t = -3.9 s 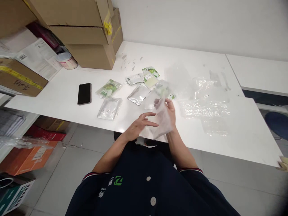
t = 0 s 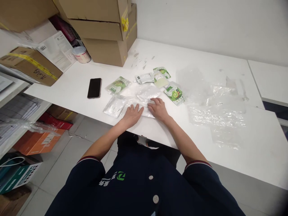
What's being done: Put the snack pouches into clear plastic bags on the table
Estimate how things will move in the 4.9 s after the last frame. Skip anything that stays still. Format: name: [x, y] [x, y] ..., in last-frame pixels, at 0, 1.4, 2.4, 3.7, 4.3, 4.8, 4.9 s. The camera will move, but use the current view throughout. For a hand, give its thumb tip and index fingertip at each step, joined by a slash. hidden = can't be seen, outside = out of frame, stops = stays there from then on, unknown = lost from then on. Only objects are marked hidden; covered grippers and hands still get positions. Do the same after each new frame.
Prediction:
silver pouch with pale green label: [145, 110] [148, 116] [145, 120] [125, 99] [127, 95] stops
clear plastic bag: [144, 109] [147, 115] [145, 121] [125, 100] [126, 96] stops
left hand: [135, 114]/[142, 108] [139, 118]/[145, 116] [142, 111]/[140, 104] [130, 109]/[128, 101] [131, 105]/[128, 99] stops
right hand: [149, 108]/[148, 106] [147, 110]/[151, 105] [150, 112]/[148, 104] [133, 96]/[135, 94] [214, 116]/[214, 108] [207, 126]/[207, 116] [216, 120]/[211, 116]

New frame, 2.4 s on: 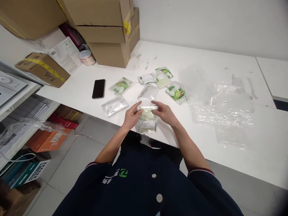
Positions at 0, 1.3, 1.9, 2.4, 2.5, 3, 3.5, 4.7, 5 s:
silver pouch with pale green label: [147, 118] [128, 99] [129, 95] [129, 95] [128, 95] [127, 99] stops
silver pouch with pale green label: [148, 94] [148, 94] [148, 94] [148, 94] [148, 94] [148, 94] hidden [217, 100] [170, 114]
clear plastic bag: [147, 119] [128, 99] [129, 96] [129, 96] [128, 96] [127, 100] stops
clear plastic bag: [221, 116] [221, 116] [221, 116] [220, 116] [219, 116] [203, 97] [140, 81] [157, 106] [156, 106]
left hand: [144, 110]/[142, 103] [132, 108]/[131, 101] [134, 105]/[131, 99] [132, 104]/[131, 100] [132, 104]/[130, 100] [158, 119]/[155, 114] unknown
right hand: [151, 111]/[150, 103] [136, 96]/[138, 94] [219, 115]/[218, 106] [211, 125]/[211, 115] [220, 119]/[215, 115] [246, 85]/[227, 89] [168, 77]/[166, 78] [214, 112]/[221, 112] [181, 114]/[178, 111]

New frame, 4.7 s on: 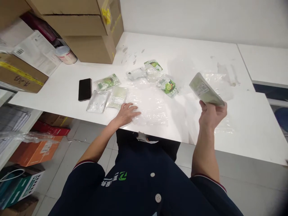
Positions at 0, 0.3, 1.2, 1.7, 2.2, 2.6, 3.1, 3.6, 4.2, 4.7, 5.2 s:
silver pouch with pale green label: [206, 91] [162, 109] [149, 114] [152, 108] [154, 103] [156, 106] [157, 102] [152, 105] [148, 110] [149, 113] [145, 110]
clear plastic bag: [148, 102] [147, 103] [149, 105] [154, 97] [153, 93] [155, 95] [157, 101] [152, 102] [147, 106] [149, 110] [145, 110]
left hand: [131, 114]/[140, 113] [133, 120]/[139, 116] [134, 119]/[140, 117] [139, 105]/[141, 106] [141, 109]/[150, 101] [140, 106]/[149, 103] [146, 100]/[151, 99] [149, 111]/[151, 105] [142, 99]/[142, 101] [145, 102]/[143, 93] [140, 104]/[135, 97]
right hand: [204, 103]/[210, 101] [173, 108]/[170, 105] [165, 119]/[155, 114] [164, 111]/[159, 110] [161, 100]/[163, 96] [158, 116]/[158, 104] [164, 104]/[167, 108] [154, 112]/[153, 102] [153, 107]/[154, 99] [153, 104]/[150, 93] [150, 98]/[150, 99]

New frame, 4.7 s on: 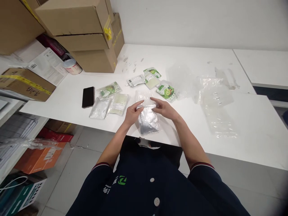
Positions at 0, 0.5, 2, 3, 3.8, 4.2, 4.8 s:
silver pouch with pale green label: [148, 119] [144, 116] [133, 108] stops
green kiwi spout pouch: [166, 91] [166, 91] [166, 91] [166, 91] [173, 91] [175, 113] [160, 133]
clear plastic bag: [147, 116] [144, 115] [133, 108] stops
clear plastic bag with black marks: [217, 98] [217, 98] [222, 81] [152, 117] [158, 119] [155, 124] [163, 114]
left hand: [145, 108]/[142, 99] [140, 110]/[135, 103] [151, 110]/[149, 101] [142, 109]/[134, 99] [149, 120]/[148, 122] [152, 120]/[158, 111] [155, 96]/[158, 95]
right hand: [152, 109]/[149, 99] [149, 104]/[150, 104] [240, 94]/[231, 99] [163, 87]/[162, 80] [175, 95]/[173, 90] [184, 122]/[180, 113] [166, 139]/[158, 132]

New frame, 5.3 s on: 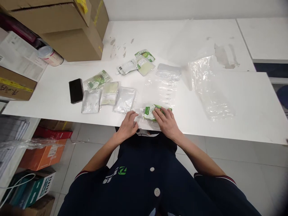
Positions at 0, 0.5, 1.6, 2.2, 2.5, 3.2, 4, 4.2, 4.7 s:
green kiwi spout pouch: [154, 113] [154, 115] [155, 100] [160, 99] [157, 91] [156, 91] [160, 102] [158, 105] [158, 106]
clear plastic bag with black marks: [158, 101] [157, 102] [154, 94] [159, 95] [156, 91] [155, 91] [160, 104] [158, 107] [157, 108]
left hand: [135, 121]/[138, 115] [140, 124]/[140, 125] [142, 107]/[148, 98] [145, 101]/[150, 97] [147, 90]/[145, 86] [147, 88]/[147, 85] [156, 100]/[154, 93] [156, 92]/[157, 89] [153, 95]/[153, 95]
right hand: [161, 120]/[152, 111] [155, 125]/[150, 115] [158, 92]/[157, 92] [166, 102]/[161, 94] [170, 94]/[167, 98] [167, 91]/[169, 88] [167, 92]/[171, 83] [164, 92]/[162, 89] [163, 95]/[163, 94]

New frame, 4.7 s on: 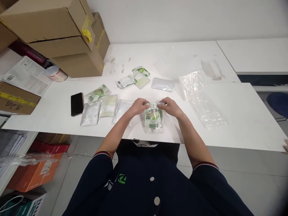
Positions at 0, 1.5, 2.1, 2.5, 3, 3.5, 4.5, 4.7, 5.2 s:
green kiwi spout pouch: [153, 116] [143, 113] stops
silver pouch with pale green label: [163, 85] [163, 85] [163, 85] [163, 85] [163, 85] [163, 85] [225, 95] outside [183, 124]
clear plastic bag with black marks: [153, 118] [143, 115] stops
clear plastic bag: [193, 86] [191, 71] [160, 95] [161, 100] [157, 104] [146, 108] [158, 100] [184, 100] [171, 113]
small clear plastic bag: [212, 114] hidden [189, 103] [223, 98] stops
left hand: [149, 106]/[150, 105] [145, 105]/[146, 102] [153, 92]/[150, 94] [154, 95]/[150, 98] [151, 107]/[147, 99] [121, 101]/[117, 96] [155, 90]/[154, 88] [172, 97]/[170, 94] [162, 120]/[165, 122]
right hand: [158, 105]/[158, 105] [204, 83]/[200, 87] [175, 94]/[169, 103] [165, 97]/[165, 92] [168, 98]/[162, 99] [172, 94]/[173, 97] [223, 100]/[219, 100] [274, 108]/[266, 100] [187, 122]/[180, 118]

